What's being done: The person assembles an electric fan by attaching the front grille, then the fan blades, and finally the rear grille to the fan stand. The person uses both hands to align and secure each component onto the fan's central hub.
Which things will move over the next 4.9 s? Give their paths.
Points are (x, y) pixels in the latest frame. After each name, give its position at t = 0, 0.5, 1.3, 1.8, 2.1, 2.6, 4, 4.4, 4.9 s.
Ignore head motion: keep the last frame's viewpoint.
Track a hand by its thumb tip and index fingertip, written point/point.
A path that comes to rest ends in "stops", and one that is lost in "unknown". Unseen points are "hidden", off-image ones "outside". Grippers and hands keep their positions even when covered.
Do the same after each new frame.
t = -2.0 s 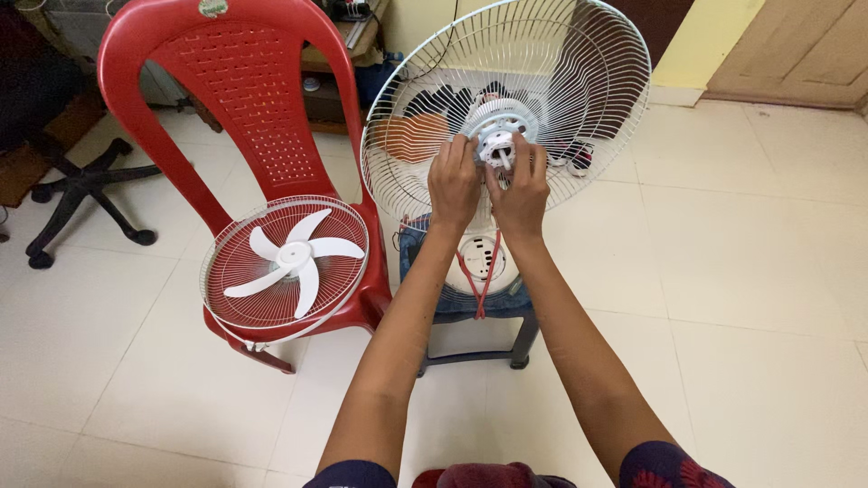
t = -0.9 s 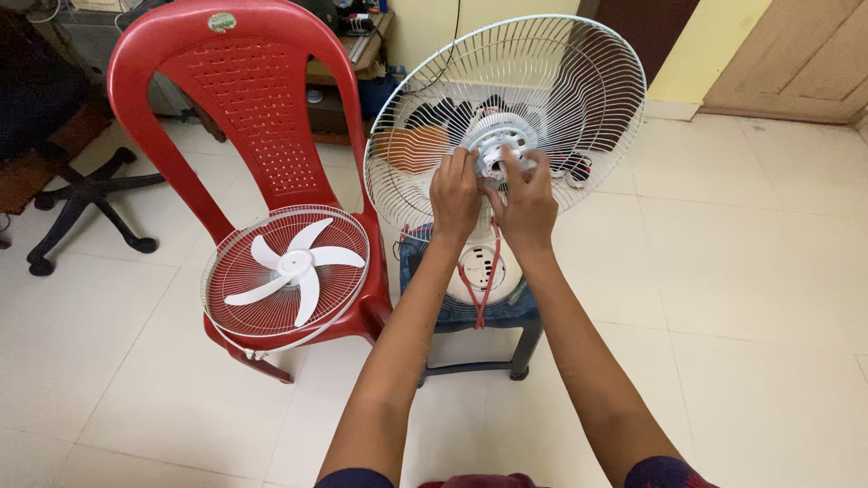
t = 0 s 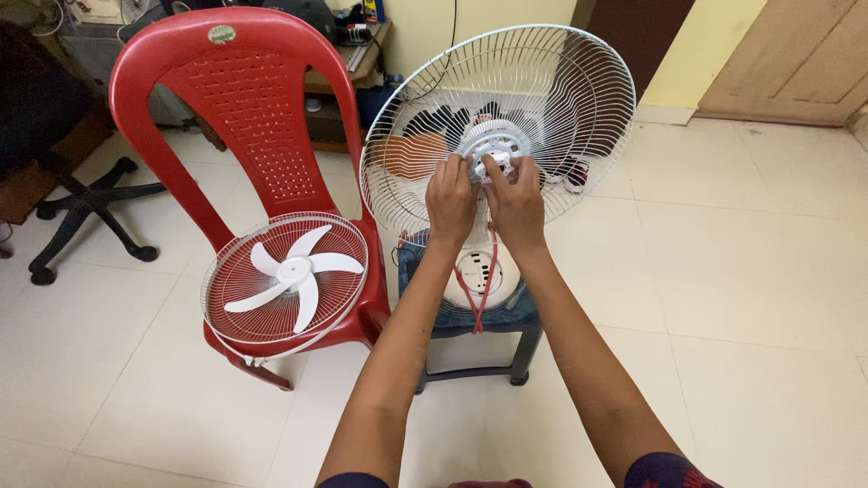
right hand: (483, 187)/(486, 155) (486, 173)/(519, 155) (485, 186)/(492, 154) (483, 187)/(496, 153) (485, 188)/(513, 153) (478, 186)/(504, 151) (479, 184)/(502, 149) (477, 184)/(502, 151) (481, 183)/(511, 150)

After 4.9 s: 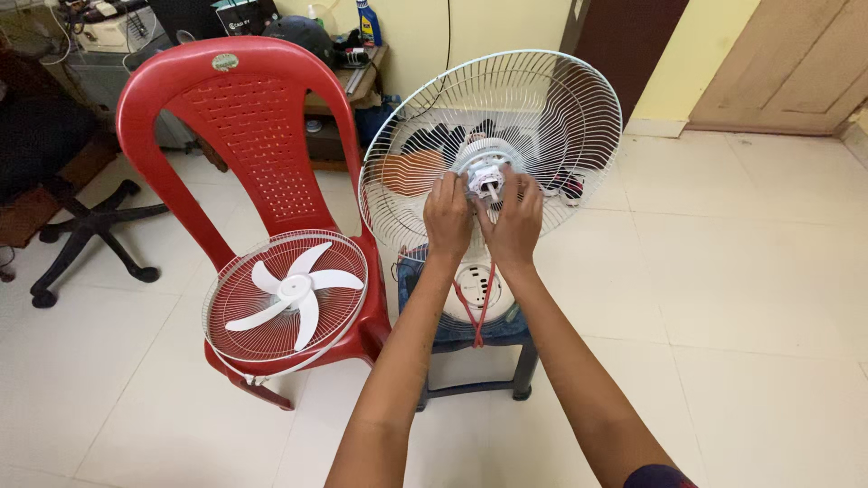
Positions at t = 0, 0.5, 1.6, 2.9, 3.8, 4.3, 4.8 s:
right hand: (478, 199)/(506, 166) (476, 199)/(490, 169) (475, 186)/(496, 161) (477, 196)/(480, 171) (473, 195)/(482, 169) (472, 196)/(476, 170) (472, 192)/(482, 165)

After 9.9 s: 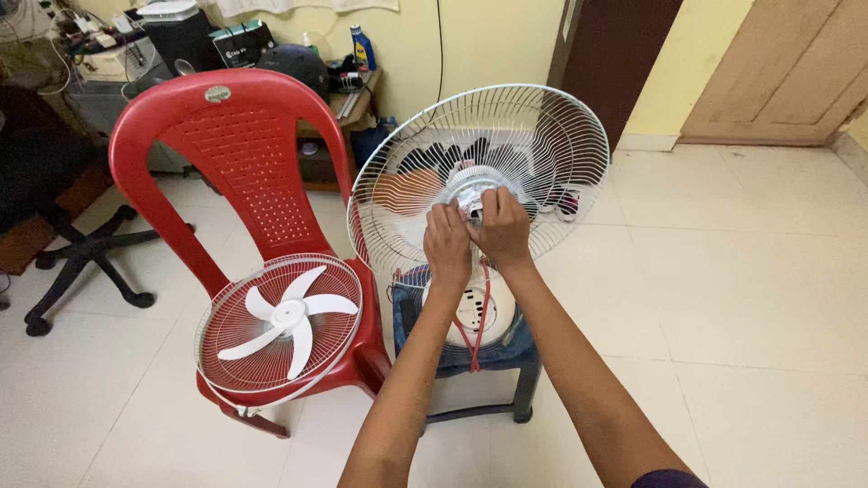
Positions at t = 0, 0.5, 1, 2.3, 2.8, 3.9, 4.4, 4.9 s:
left hand: (461, 214)/(451, 199) (460, 213)/(453, 211) (459, 214)/(451, 209) (459, 221)/(451, 204) (460, 218)/(452, 201) (376, 262)/(361, 247) (377, 264)/(360, 251) (378, 265)/(366, 256)
right hand: (458, 206)/(487, 204) (460, 205)/(485, 201) (461, 205)/(488, 201) (462, 213)/(485, 203) (463, 213)/(484, 198) (514, 226)/(532, 204) (464, 216)/(480, 201) (461, 214)/(482, 205)

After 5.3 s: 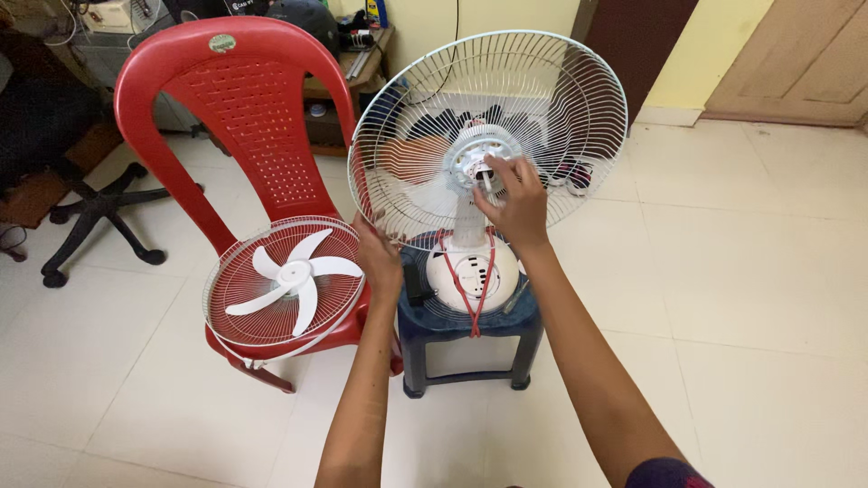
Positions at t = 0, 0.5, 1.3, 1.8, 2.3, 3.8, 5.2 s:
white five-blade fan propeller: (294, 275) (294, 275) (294, 275) (282, 278) (231, 219) (551, 214) (488, 200)
left hand: (381, 229)/(363, 210) (403, 269)/(391, 262) (325, 310)/(308, 316) (309, 298)/(287, 309) (295, 279)/(292, 275) (393, 243)/(382, 215) (362, 199)/(352, 174)
right hand: (476, 189)/(488, 159) (495, 253)/(501, 231) (486, 289)/(482, 282) (489, 295)/(485, 290) (404, 276)/(404, 258) (527, 226)/(566, 200) (472, 224)/(495, 171)

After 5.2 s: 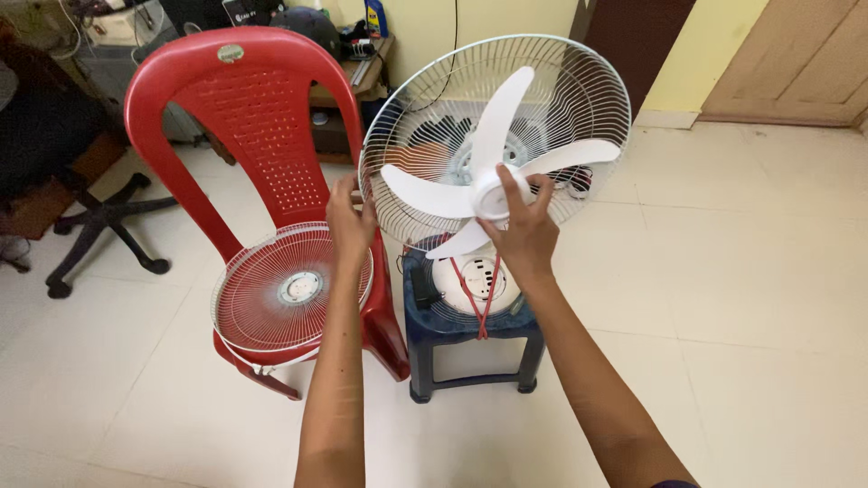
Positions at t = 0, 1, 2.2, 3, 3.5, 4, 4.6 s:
white five-blade fan propeller: (498, 194) (482, 181) (494, 178) stops
left hand: (369, 199)/(360, 174) (516, 66)/(472, 48) (492, 102)/(473, 45) (481, 131)/(472, 33) (482, 172)/(467, 51) (474, 176)/(462, 92) (474, 176)/(466, 94)
right hand: (479, 221)/(502, 167) (457, 202)/(501, 158) (486, 200)/(479, 171) (480, 202)/(496, 161) (475, 208)/(482, 164) (493, 196)/(512, 163) (499, 190)/(506, 160)

